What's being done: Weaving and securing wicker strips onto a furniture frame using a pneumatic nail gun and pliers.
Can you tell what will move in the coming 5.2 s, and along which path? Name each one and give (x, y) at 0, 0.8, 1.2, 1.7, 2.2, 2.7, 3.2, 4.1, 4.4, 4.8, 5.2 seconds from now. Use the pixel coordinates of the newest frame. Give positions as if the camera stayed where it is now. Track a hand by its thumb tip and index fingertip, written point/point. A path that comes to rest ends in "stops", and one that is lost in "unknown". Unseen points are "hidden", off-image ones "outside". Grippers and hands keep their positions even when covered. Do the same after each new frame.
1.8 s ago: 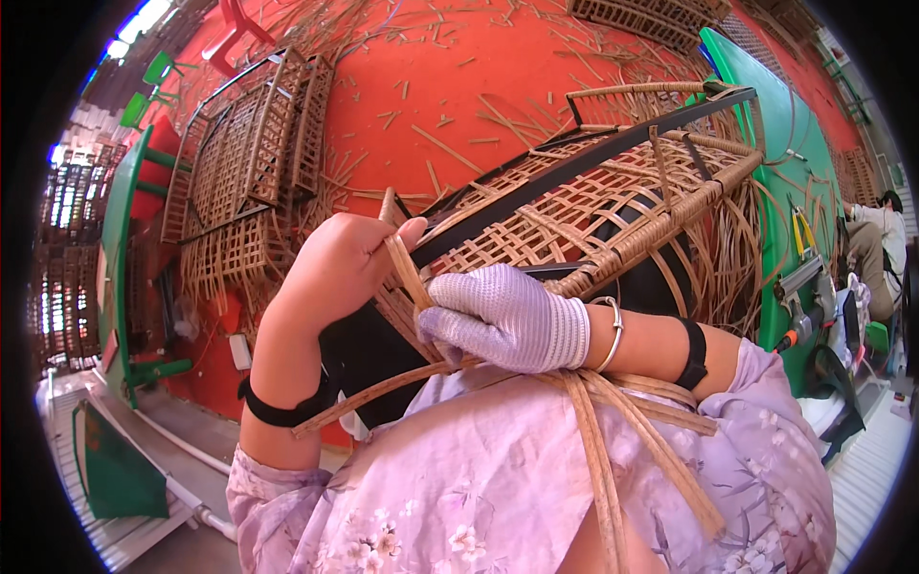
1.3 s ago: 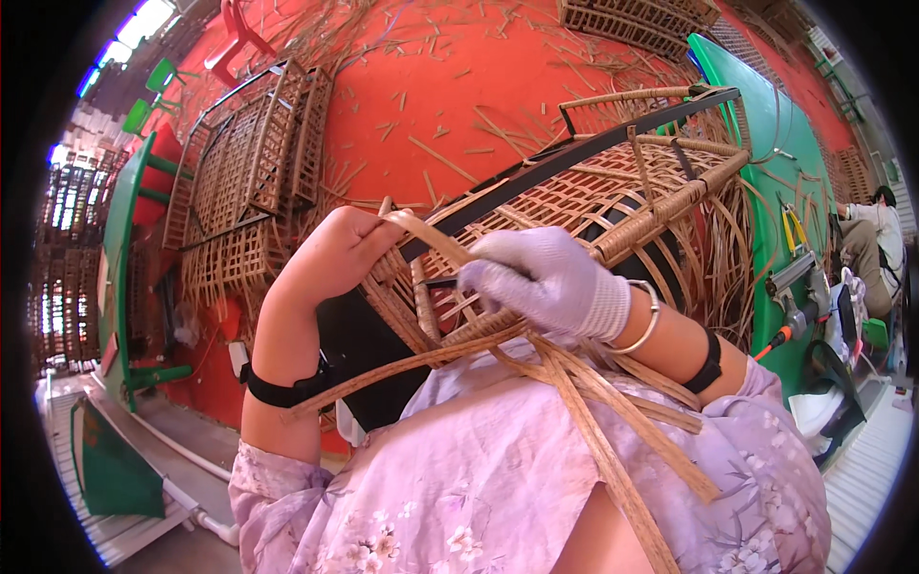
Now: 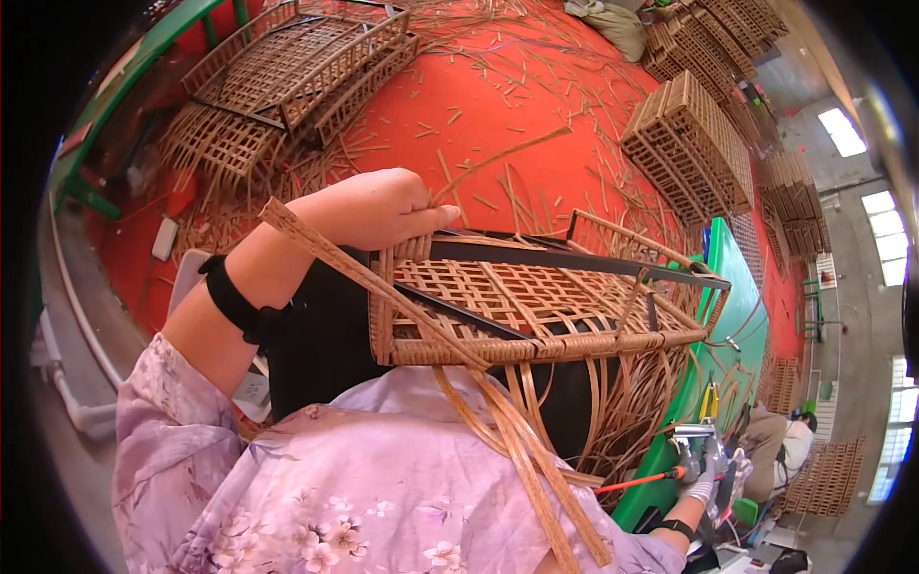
woven wicker furniture frame: (538, 294) (527, 295) (487, 299) (468, 307) (469, 308) (466, 303) (549, 304) (560, 298) (565, 298) (548, 294) (545, 299)
grey pneumatic nail gun: (698, 448) (737, 353) (557, 317) (515, 315) (504, 315) (487, 303) (748, 389) (679, 469) (690, 465) (678, 461) (678, 461)
tan wicker strip: (495, 158) (517, 167) (512, 169) (512, 172) (514, 171) (508, 160) (472, 151) (372, 137) (379, 145) (379, 125) (386, 106)
left hand: (453, 215)/(388, 227) (470, 217)/(416, 235) (469, 219)/(420, 236) (464, 223)/(430, 233) (461, 223)/(432, 234) (457, 220)/(422, 235) (453, 219)/(412, 231) (371, 223)/(379, 178) (381, 239)/(385, 177) (366, 216)/(370, 158) (369, 234)/(376, 171)
right hand: (715, 446)/(703, 446) (737, 379)/(722, 360) (568, 397)/(574, 335) (545, 388)/(541, 361) (546, 388)/(543, 369) (531, 374)/(530, 344) (724, 398)/(729, 389) (688, 472)/(673, 485) (699, 470)/(705, 484) (700, 396)/(718, 407) (702, 407)/(712, 420)

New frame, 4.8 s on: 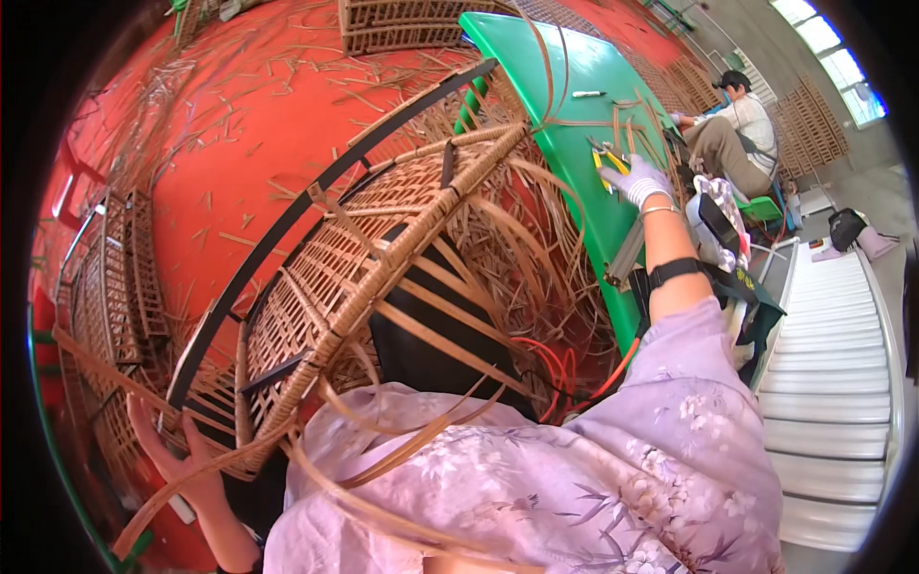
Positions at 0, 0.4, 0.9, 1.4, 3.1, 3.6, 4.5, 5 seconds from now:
woven wicker furniture frame: (345, 265) (339, 280) (291, 312) (248, 354) (306, 313) (325, 292) stops
yellow-handled pliers: (607, 161) (622, 162) (639, 111) (250, 294) (210, 361) (222, 393) (604, 127) (615, 162)
tan wicker strip: (115, 373) (108, 354) (119, 334) (126, 320) (135, 297) (131, 311) (123, 466) (135, 472)
left hand: (174, 414)/(133, 395) (191, 415)/(145, 390) (186, 426)/(133, 406) (295, 515)/(306, 504) (161, 394)/(171, 386) (147, 390)/(160, 384) (154, 458)/(154, 451) (150, 467)/(150, 459)
right hand: (600, 171)/(633, 161) (616, 176)/(641, 176) (644, 108)/(630, 110) (262, 326)/(236, 278) (239, 346)/(204, 317) (237, 371)/(219, 350) (572, 132)/(591, 121) (595, 176)/(627, 170)

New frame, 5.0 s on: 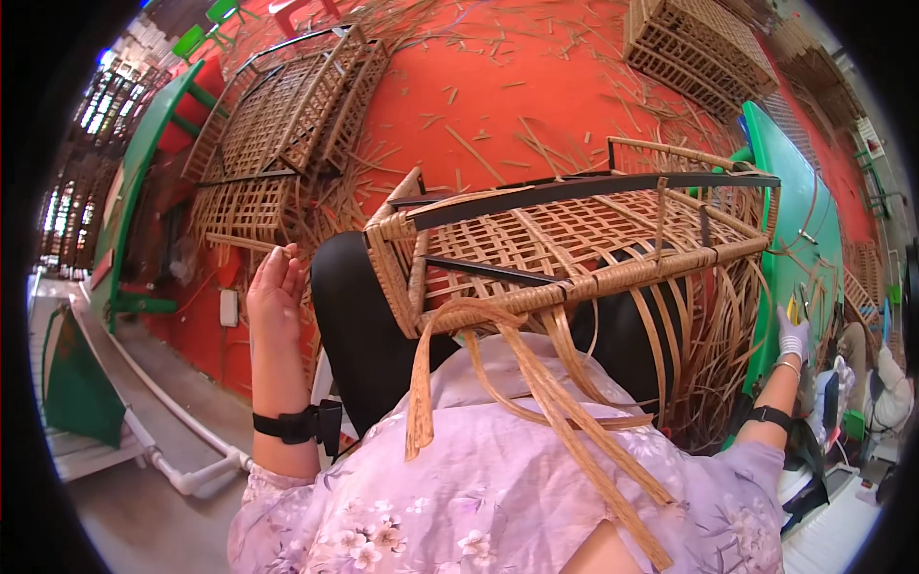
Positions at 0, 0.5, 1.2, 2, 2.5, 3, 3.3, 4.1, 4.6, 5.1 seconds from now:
tan wicker strip: (251, 244) (289, 314) hidden hidden hidden hidden hidden hidden hidden hidden
tan wicker strip: (495, 390) (495, 390) (495, 390) (520, 387) (492, 418) (399, 183) (398, 175) (406, 166) (393, 164) (391, 165)
left hand: (275, 252)/(279, 246) (311, 324)/(315, 329) (316, 337)/(322, 338) (472, 358)/(479, 344) (445, 347)/(449, 332) (411, 195)/(411, 193) (414, 182)/(415, 188) (416, 179)/(418, 189) (411, 173)/(418, 185) (402, 179)/(385, 163)
right hand: (779, 308)/(799, 319) (789, 291)/(812, 296) (765, 235)/(774, 217) (533, 283)/(530, 343) (497, 337)/(505, 344) (489, 342)/(494, 341) (483, 344)/(489, 337) (421, 258)/(423, 275) (416, 252)/(421, 271) (419, 248)/(421, 264)

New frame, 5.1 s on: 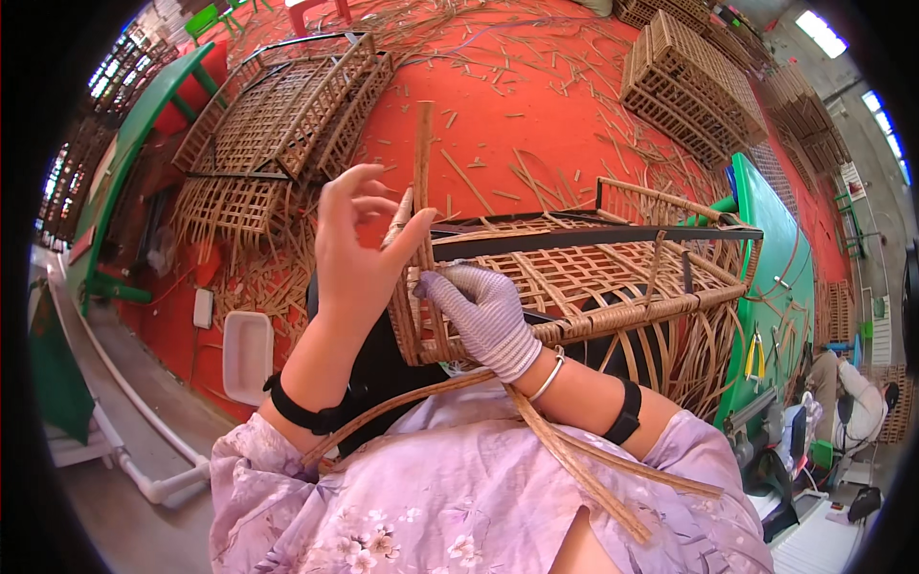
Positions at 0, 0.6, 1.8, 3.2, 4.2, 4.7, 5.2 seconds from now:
woven wicker furniture frame: (574, 276) (573, 275) (578, 280) (570, 277) (569, 275) (564, 272) (591, 267)
tan wicker strip: (422, 194) (426, 260) (431, 283) (438, 275) (459, 290) (473, 291) (468, 244)
left hand: (422, 208)/(406, 188) (432, 258)/(425, 236) (431, 256)/(424, 252) (434, 289)/(424, 295) (446, 271)/(441, 251) (439, 269)/(439, 252) (442, 283)/(430, 251)
right hand: (429, 278)/(427, 294) (428, 279)/(421, 289) (438, 283)/(437, 285) (450, 321)/(452, 324) (456, 326)/(463, 331) (458, 319)/(472, 329) (439, 198)/(453, 232)

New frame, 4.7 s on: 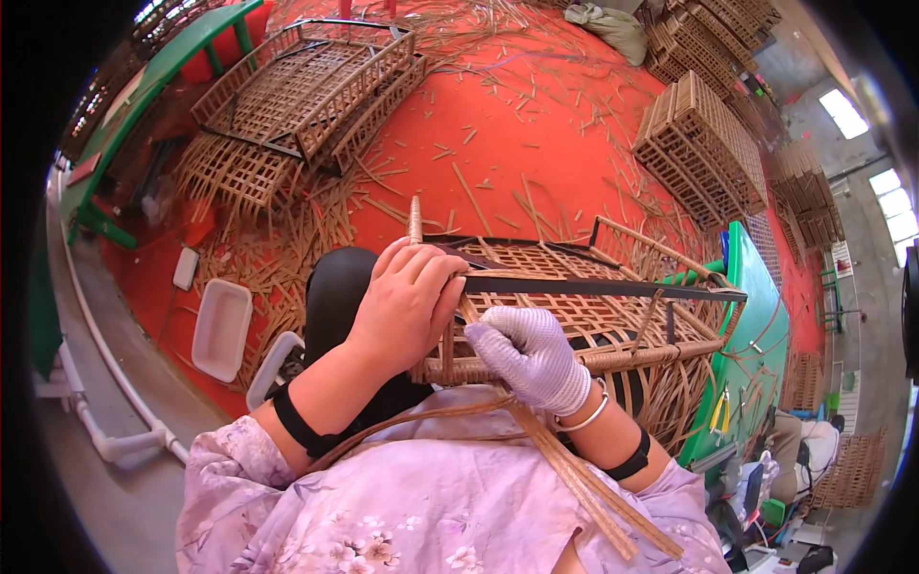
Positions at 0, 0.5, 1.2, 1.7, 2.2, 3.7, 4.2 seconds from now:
woven wicker furniture frame: (574, 309) (599, 309) (598, 314) (580, 312) (578, 309) (592, 318) (595, 317)
tan wicker strip: (468, 309) (468, 260) (462, 277) (462, 280) (464, 290) (473, 285) (470, 281)
left hand: (456, 282)/(458, 267) (455, 297)/(451, 264) (462, 296)/(465, 265) (460, 299)/(464, 267) (472, 305)/(471, 277) (482, 266)/(451, 271) (483, 264)/(455, 271)
right hand: (470, 334)/(479, 346) (474, 216)/(477, 250) (479, 221)/(485, 240) (468, 311)/(472, 296) (486, 306)/(481, 333) (477, 295)/(463, 318) (489, 277)/(455, 307)

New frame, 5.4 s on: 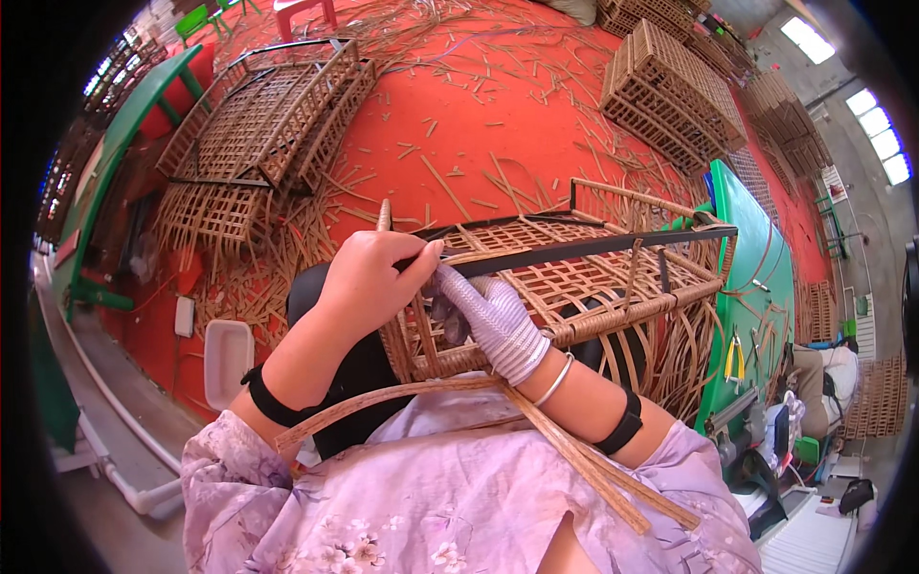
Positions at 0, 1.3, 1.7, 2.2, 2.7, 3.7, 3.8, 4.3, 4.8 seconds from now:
woven wicker furniture frame: (563, 280) (526, 256) (497, 243) (483, 248) (484, 245) (481, 246) (480, 246) (477, 246) (469, 249)
tan wicker strip: (434, 270) (448, 266) (448, 268) (460, 271) (447, 271) (449, 263) (446, 263) (449, 272) (446, 272)
left hand: (438, 250)/(418, 257) (434, 292)/(427, 260) (440, 296)/(429, 263) (436, 302)/(432, 267) (438, 300)/(433, 265) stops
right hand: (444, 267)/(431, 305) (472, 277)/(477, 266) (468, 271)/(458, 244) (466, 279)/(464, 285) (461, 288)/(456, 259) (458, 288)/(457, 249) (453, 288)/(453, 245) (466, 295)/(458, 267) (475, 292)/(457, 262)

